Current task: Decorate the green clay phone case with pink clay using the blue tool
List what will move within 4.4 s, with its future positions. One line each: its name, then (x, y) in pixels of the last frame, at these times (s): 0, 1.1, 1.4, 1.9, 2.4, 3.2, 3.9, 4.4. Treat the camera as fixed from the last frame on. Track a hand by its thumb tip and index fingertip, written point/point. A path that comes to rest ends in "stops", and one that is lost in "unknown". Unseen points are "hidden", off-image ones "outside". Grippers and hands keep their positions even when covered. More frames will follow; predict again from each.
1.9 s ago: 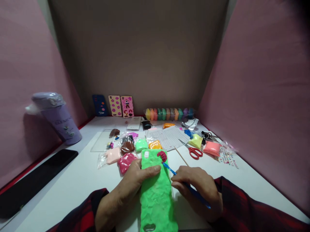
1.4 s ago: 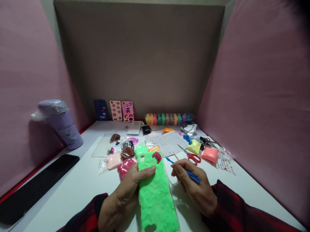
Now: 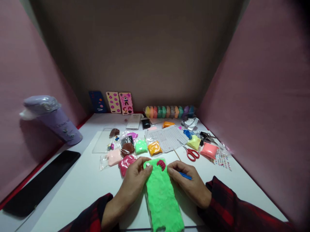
blue sculpting tool: (181, 173) (181, 169) (183, 169) (186, 170) (184, 175) (186, 178) (182, 176) (182, 176)
left hand: (154, 165)/(154, 162) (159, 185)/(162, 183) (158, 184)/(163, 179) (157, 184)/(163, 177) (157, 183)/(163, 178) (158, 183)/(163, 178) (156, 177)/(160, 171) (156, 177)/(160, 172)
right hand: (168, 168)/(167, 174) (171, 166)/(168, 167) (173, 167)/(169, 168) (177, 166)/(173, 175) (177, 172)/(171, 173) (179, 174)/(175, 182) (175, 173)/(172, 178) (175, 174)/(172, 178)

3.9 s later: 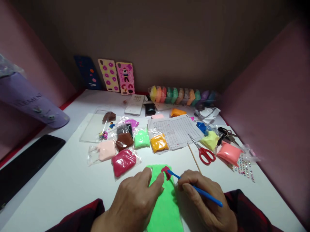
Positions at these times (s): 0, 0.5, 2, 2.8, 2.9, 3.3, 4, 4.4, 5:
blue sculpting tool: (195, 188) (193, 187) (183, 171) (181, 167) (182, 168) (185, 183) stops
left hand: (158, 185)/(164, 176) (159, 186)/(164, 176) (150, 189)/(161, 175) (149, 184)/(161, 176) (151, 186)/(164, 178) (155, 192)/(164, 186) (149, 183)/(165, 175) (144, 168)/(147, 166) (127, 147)/(135, 142)
right hand: (187, 185)/(181, 191) (186, 186)/(180, 191) (184, 174)/(172, 165) (181, 174)/(173, 169) (184, 172)/(176, 168) (216, 135)/(210, 139) (213, 108)/(210, 114) (217, 114)/(212, 114) (203, 150)/(195, 147)

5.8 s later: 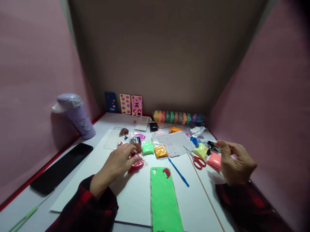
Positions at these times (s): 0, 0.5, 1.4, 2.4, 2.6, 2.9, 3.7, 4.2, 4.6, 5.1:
bag of dark pink clay: (136, 163) (138, 164) (170, 168) (180, 162) (183, 162) (181, 165) (184, 165) (185, 172) (182, 171) (181, 177)
left hand: (138, 155)/(138, 154) (138, 168)/(138, 162) (170, 162)/(173, 167) (171, 168)/(171, 176) (173, 168)/(172, 174) (170, 172)/(184, 169) (177, 176)/(184, 173) (174, 173)/(177, 178) (177, 174)/(176, 171) (181, 182)/(172, 177)
right hand: (221, 142)/(217, 143) (214, 144)/(211, 146) (181, 167)/(178, 173) (188, 174)/(189, 183) (188, 173)/(189, 183) (186, 172)/(189, 182) (184, 175)/(186, 185) (183, 181)/(185, 194) (182, 180)/(183, 190) (183, 190)/(181, 197)

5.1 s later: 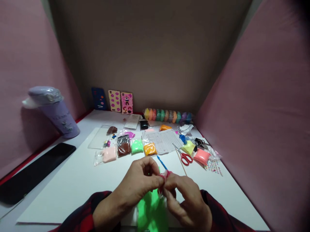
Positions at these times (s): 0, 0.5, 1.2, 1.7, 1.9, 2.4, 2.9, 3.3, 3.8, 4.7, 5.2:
bag of dark pink clay: (167, 175) (168, 174) (171, 171) (156, 156) (135, 153) (119, 165) (117, 165) (112, 168) (117, 170) (117, 173) (117, 173)
clear bag of white clay: (186, 129) (186, 129) (186, 129) (186, 129) (186, 129) (186, 129) (185, 129) (180, 126) (173, 159) (168, 159) (167, 164)
left hand: (167, 181)/(158, 175) (169, 177)/(164, 175) (168, 173)/(167, 178) (146, 152)/(147, 158) (132, 147)/(134, 149) (118, 151)/(116, 157) (116, 153)/(118, 156) (112, 155)/(115, 158) (117, 159)/(116, 160) (147, 165)/(148, 170) (159, 162)/(159, 165)
right hand: (169, 188)/(167, 196) (172, 188)/(168, 193) (168, 186)/(162, 189) (172, 178)/(166, 175) (174, 168)/(170, 166) (182, 146)/(180, 148) (184, 124)/(185, 123) (188, 126)/(188, 127) (181, 152)/(183, 149) (177, 159)/(178, 155) (176, 160)/(176, 158)

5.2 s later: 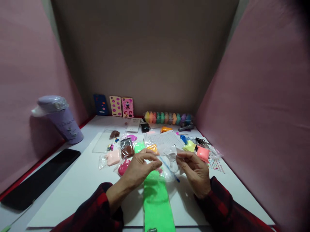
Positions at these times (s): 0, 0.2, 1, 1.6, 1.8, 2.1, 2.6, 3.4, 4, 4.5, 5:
clear bag of white clay: (170, 162) (169, 163) (173, 162) (175, 164) (175, 164) (175, 164) (176, 163) (169, 173) (170, 179) stops
left hand: (162, 161)/(163, 165) (162, 164)/(165, 161) (159, 163)/(166, 161) (160, 166)/(165, 160) (167, 175)/(169, 173) (157, 158)/(165, 167) (155, 160)/(163, 161) (163, 170)/(161, 173) (166, 174)/(167, 174) (163, 172)/(163, 181) (167, 175)/(166, 180)
right hand: (178, 159)/(178, 157) (176, 162)/(177, 159) (173, 163)/(176, 167) (173, 166)/(174, 169) (174, 164)/(177, 170) (175, 164)/(177, 171) (176, 162)/(177, 169) (169, 173)/(171, 178) (169, 173)/(170, 178) (170, 173)/(174, 180) (170, 175)/(177, 185)

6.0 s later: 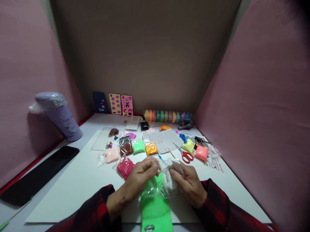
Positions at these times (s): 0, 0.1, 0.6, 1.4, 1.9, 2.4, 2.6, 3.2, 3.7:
clear bag of white clay: (169, 177) (170, 176) (175, 169) (171, 186) (186, 151) (185, 137) (187, 130) (184, 131) (183, 130)
left hand: (159, 164)/(157, 176) (155, 160)/(153, 176) (150, 156)/(146, 161) (171, 182)/(169, 188) (163, 176)/(164, 181) (162, 178)/(163, 185) (162, 178)/(163, 184) (162, 179)/(162, 184) (163, 181)/(163, 186)
right hand: (171, 168)/(176, 178) (172, 167)/(178, 178) (176, 164)/(182, 176) (172, 183)/(165, 183) (185, 142)/(188, 147) (185, 128)/(188, 131) (186, 125)/(189, 127) (187, 128)/(189, 125) (179, 133)/(180, 131)

